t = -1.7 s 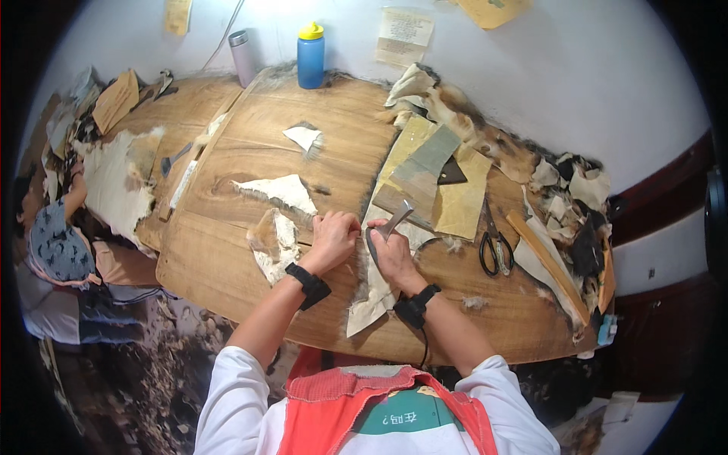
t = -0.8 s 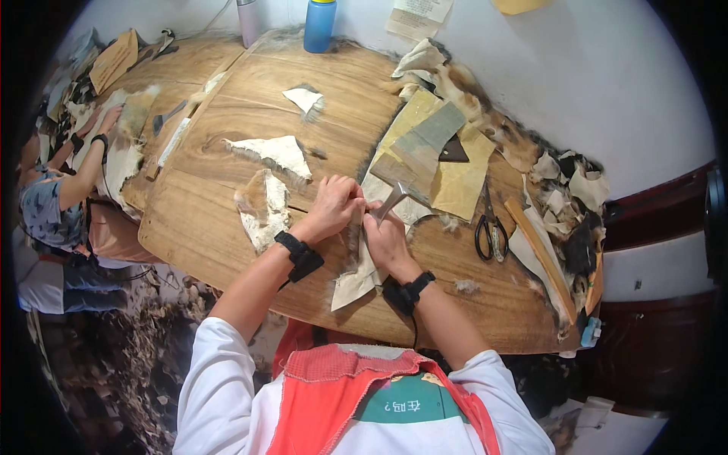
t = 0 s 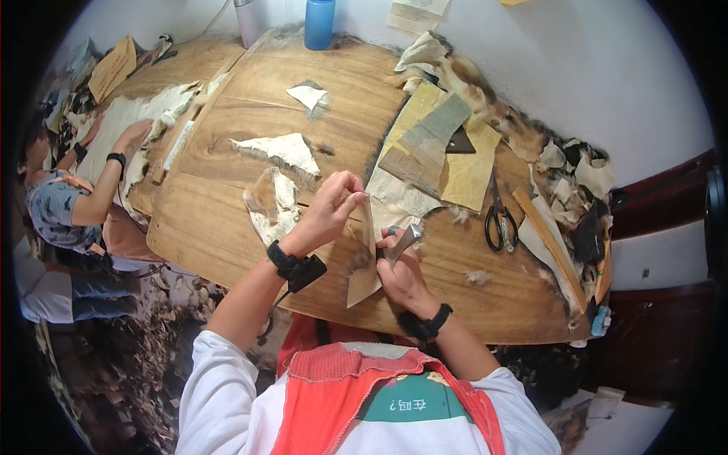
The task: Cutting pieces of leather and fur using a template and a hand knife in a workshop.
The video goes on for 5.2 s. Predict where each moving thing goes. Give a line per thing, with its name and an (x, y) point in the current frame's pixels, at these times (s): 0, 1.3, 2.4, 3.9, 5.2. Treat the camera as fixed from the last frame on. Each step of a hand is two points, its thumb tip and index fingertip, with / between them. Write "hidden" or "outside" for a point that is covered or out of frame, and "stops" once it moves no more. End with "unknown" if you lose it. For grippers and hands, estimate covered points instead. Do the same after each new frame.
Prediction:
metal hand knife: (402, 243) (403, 277) (454, 293) (446, 228) (404, 258)
long fur hide: (384, 222) (397, 212) (393, 216) (389, 228) (383, 231)
left hand: (362, 196)/(355, 193) (375, 260)/(377, 257) (364, 320)/(388, 280) (353, 297)/(335, 297) (342, 294)/(340, 300)
right hand: (382, 260)/(381, 246) (384, 268)/(390, 263) (438, 304)/(438, 293) (438, 221)/(415, 235) (396, 279)/(385, 282)

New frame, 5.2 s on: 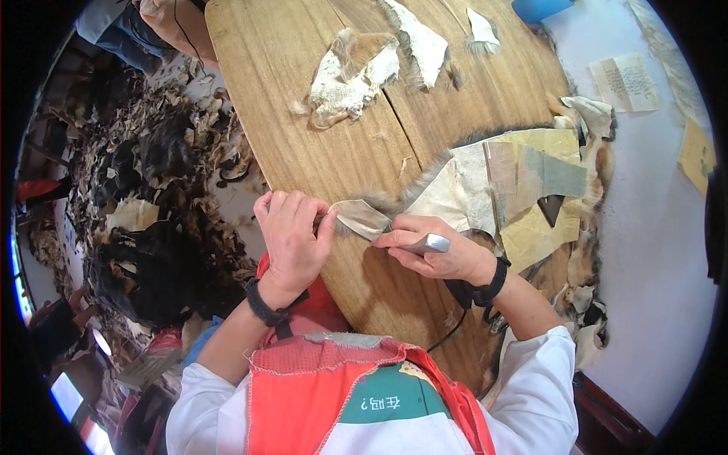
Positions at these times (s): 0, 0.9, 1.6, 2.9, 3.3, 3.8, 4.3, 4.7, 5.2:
metal hand knife: (423, 243) (444, 298) (461, 326) stops
long fur hide: (427, 199) (483, 172) stops
triangular fur piece: (419, 41) (419, 41) (419, 41) (419, 41) (419, 41) (419, 41) (419, 41) (419, 41) (424, 68)
ragged white and brown fur scrap: (350, 75) (350, 75) (350, 75) (350, 75) (350, 75) (350, 72) (365, 78) (311, 56) (311, 56)
gray curved template: (532, 177) (532, 177) (509, 171) (543, 160) (554, 158) stops
left hand: (331, 213)/(323, 216) (379, 265)/(407, 219) (383, 255)/(418, 222) (417, 232)/(455, 196) (403, 179)/(434, 158) (351, 31)/(347, 37) (371, 38)/(372, 56) (381, 55)/(376, 49) (416, 53)/(428, 58)
right hand: (394, 253)/(382, 245) (435, 304)/(443, 294) (555, 174)/(559, 165) (588, 168)/(609, 165) (476, 301)/(492, 283) (435, 295)/(464, 275) (361, 210)/(425, 182) (362, 197)/(371, 181) (441, 280)/(442, 268)

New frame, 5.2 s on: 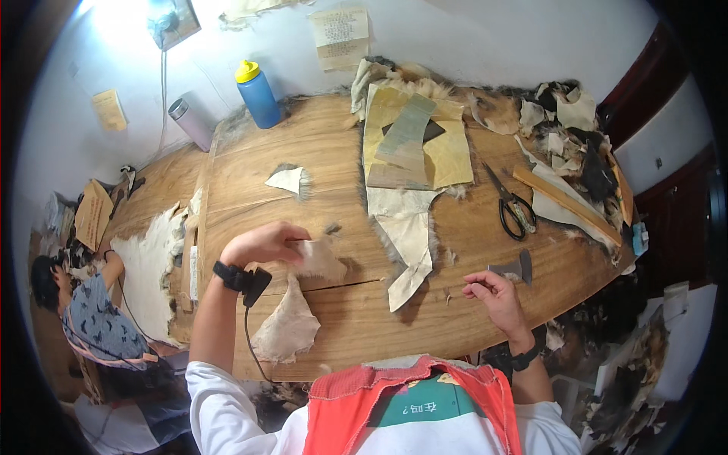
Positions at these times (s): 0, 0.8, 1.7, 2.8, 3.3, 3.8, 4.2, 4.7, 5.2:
black scissors: (511, 206) (511, 206) (511, 206) (511, 206) (511, 206) (508, 200) (503, 198) (517, 261) (510, 337)
triangular fur piece: (317, 258) (371, 270) (381, 270) (373, 288) (374, 289) (377, 282) (368, 285) (425, 326) (478, 343)
left hand: (304, 259)/(308, 247) (356, 251)/(362, 244) (369, 253)/(377, 226) (377, 302)/(401, 274) (375, 306)/(401, 274) (383, 275)/(399, 250) (366, 278)/(362, 267) (426, 310)/(425, 303) (477, 317)/(473, 318)
right hand: (471, 285)/(464, 280) (389, 260)/(395, 260) (414, 276)/(419, 268) (406, 310)/(392, 298) (409, 312)/(393, 296) (508, 225)/(512, 212) (518, 212)/(517, 206) (510, 267)/(507, 260) (511, 360)/(507, 338)

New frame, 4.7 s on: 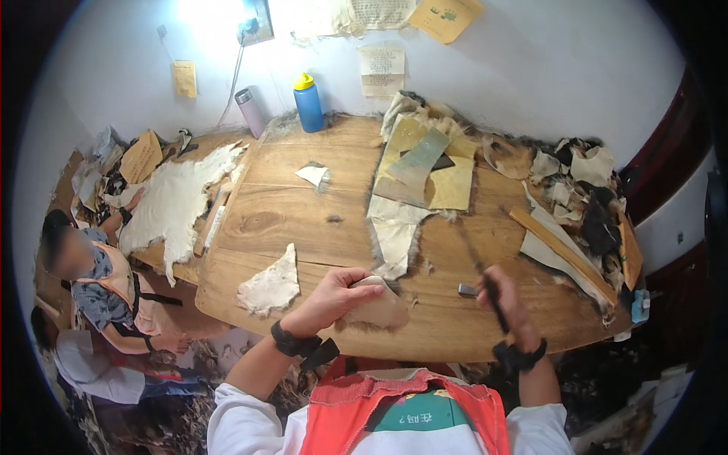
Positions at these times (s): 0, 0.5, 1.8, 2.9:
black scissors: (487, 282) (462, 351) (456, 347) (510, 287)
triangular fur piece: (378, 304) (421, 335) (415, 339) (391, 351)
left hand: (381, 288)/(385, 287) (425, 310)/(422, 310) (421, 321)/(417, 321) (391, 331)/(389, 341)
right hand: (478, 286)/(480, 282) (458, 375)/(462, 356) (453, 378)/(466, 356) (507, 301)/(521, 296)

